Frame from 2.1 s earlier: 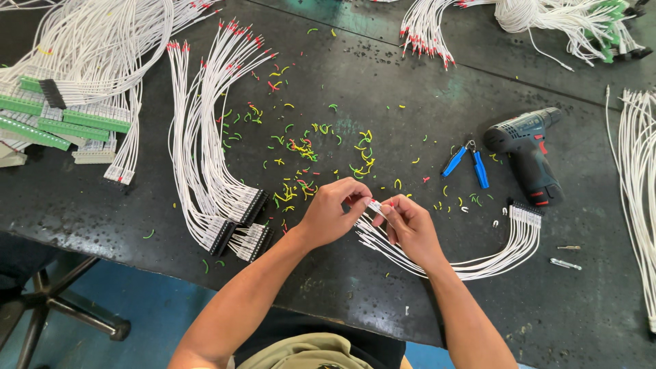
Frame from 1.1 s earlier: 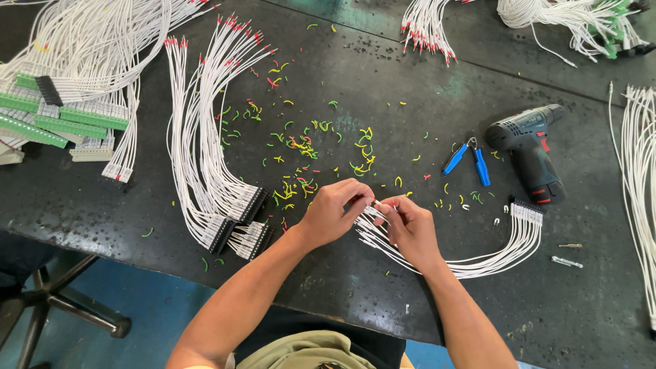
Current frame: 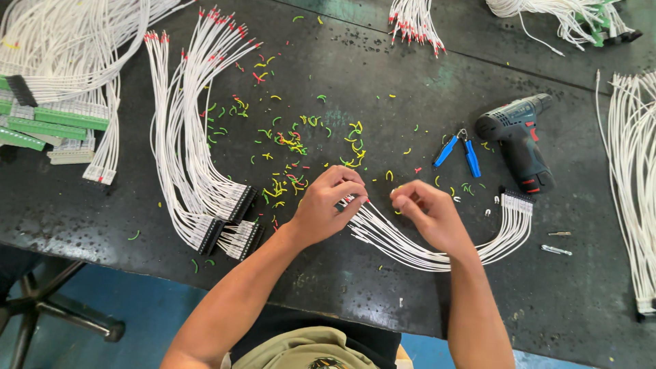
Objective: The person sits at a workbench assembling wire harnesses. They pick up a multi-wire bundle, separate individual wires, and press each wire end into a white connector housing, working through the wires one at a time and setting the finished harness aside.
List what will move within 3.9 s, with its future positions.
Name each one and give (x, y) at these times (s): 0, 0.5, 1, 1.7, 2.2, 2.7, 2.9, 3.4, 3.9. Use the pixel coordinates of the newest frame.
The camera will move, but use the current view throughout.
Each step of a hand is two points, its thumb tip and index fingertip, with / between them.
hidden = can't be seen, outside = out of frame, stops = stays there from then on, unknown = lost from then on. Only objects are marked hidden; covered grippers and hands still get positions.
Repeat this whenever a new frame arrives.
left hand: (364, 199)/(363, 194) (364, 205)/(363, 201) (365, 202)/(361, 198) (362, 201)/(361, 195) outside unknown
right hand: (394, 202)/(392, 201) (374, 210)/(369, 211) (378, 208)/(376, 212) (388, 197)/(389, 184) (383, 213)/(386, 211) (390, 202)/(388, 192) (389, 195)/(385, 191) (381, 198)/(375, 194) (376, 201)/(371, 201)

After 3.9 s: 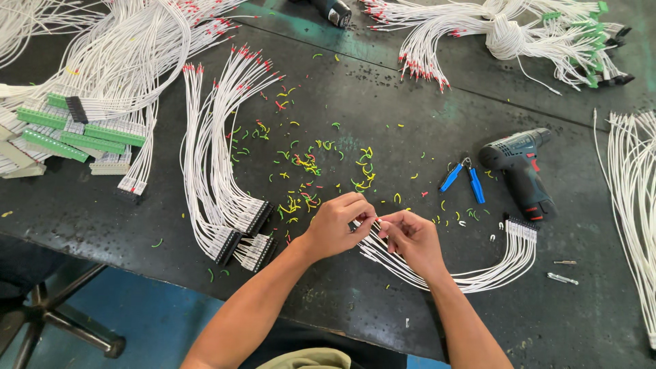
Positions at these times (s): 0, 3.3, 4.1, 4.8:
white red-tipped wire harness with black connector: (218, 150) (218, 150) (217, 137) (281, 206)
left hand: (369, 221)/(369, 217) (344, 362)/(366, 350) (280, 189)/(289, 163) (403, 169)/(409, 173)

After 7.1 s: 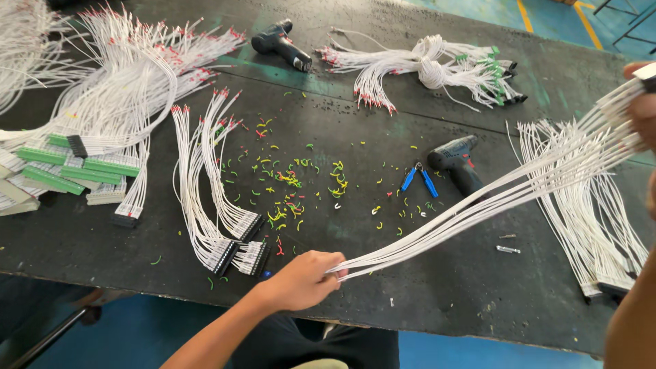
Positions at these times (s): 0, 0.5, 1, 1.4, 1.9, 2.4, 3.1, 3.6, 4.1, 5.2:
white red-tipped wire harness with black connector: (477, 209) (476, 224) (421, 268) (405, 251) (399, 252) (403, 256) (401, 256) (404, 256) (421, 257) (427, 255)
white red-tipped wire harness with black connector: (187, 190) (187, 190) (187, 190) (182, 200) (144, 197) stops
white red-tipped wire harness with black connector: (199, 199) (199, 199) (199, 199) (197, 208) (159, 203) stops
white red-tipped wire harness with black connector: (211, 169) (211, 169) (211, 169) (206, 176) (180, 168) stops
left hand: (339, 278)/(342, 276) (366, 285)/(352, 280) (360, 289)/(346, 285) (303, 259)/(290, 227) (246, 247)/(232, 229) (295, 287)/(288, 263) (251, 320)/(220, 280) (221, 330)/(204, 315) (331, 218)/(327, 216) (340, 232)/(340, 227)

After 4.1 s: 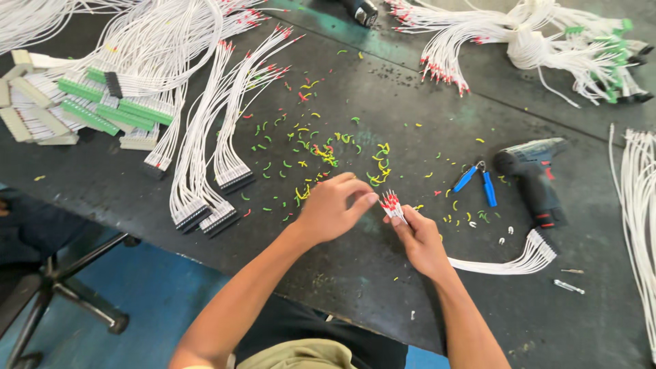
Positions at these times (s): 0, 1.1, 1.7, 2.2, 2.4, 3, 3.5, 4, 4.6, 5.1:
white red-tipped wire harness with black connector: (466, 265) (469, 277) (471, 271) (467, 276) stops
left hand: (372, 199)/(367, 196) (379, 216)/(379, 211) (375, 206)/(377, 204) (377, 218)/(380, 214) (380, 222)/(382, 218) (387, 216)/(385, 213) (379, 222)/(378, 218) (381, 223)/(380, 219) (379, 212)/(378, 208) (374, 220)/(376, 216)
right hand: (394, 218)/(389, 221) (390, 229)/(390, 227) (392, 213)/(385, 221) (391, 224)/(390, 229) (392, 225)/(387, 233) (388, 233)/(385, 234) (394, 228)/(391, 235) (390, 229)/(388, 236) (385, 233)/(383, 228) (392, 228)/(392, 228)

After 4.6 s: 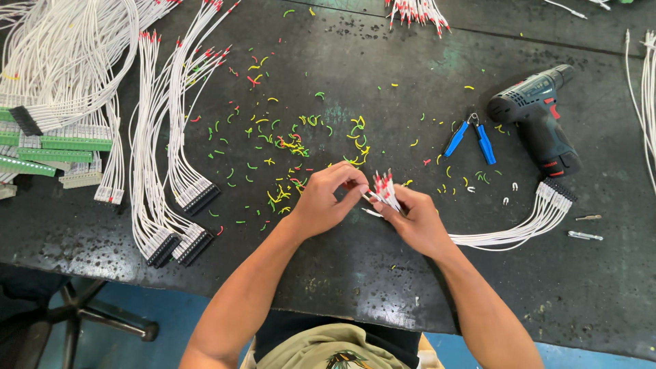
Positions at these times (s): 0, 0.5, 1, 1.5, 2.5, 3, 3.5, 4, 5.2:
right hand: (377, 206)/(374, 200) (383, 200)/(384, 199) (383, 199)/(382, 202) (383, 200)/(381, 195) (384, 198)/(388, 204) (381, 199)/(384, 201) (381, 199)/(384, 205) (386, 198)/(383, 203) (382, 198)/(380, 197)

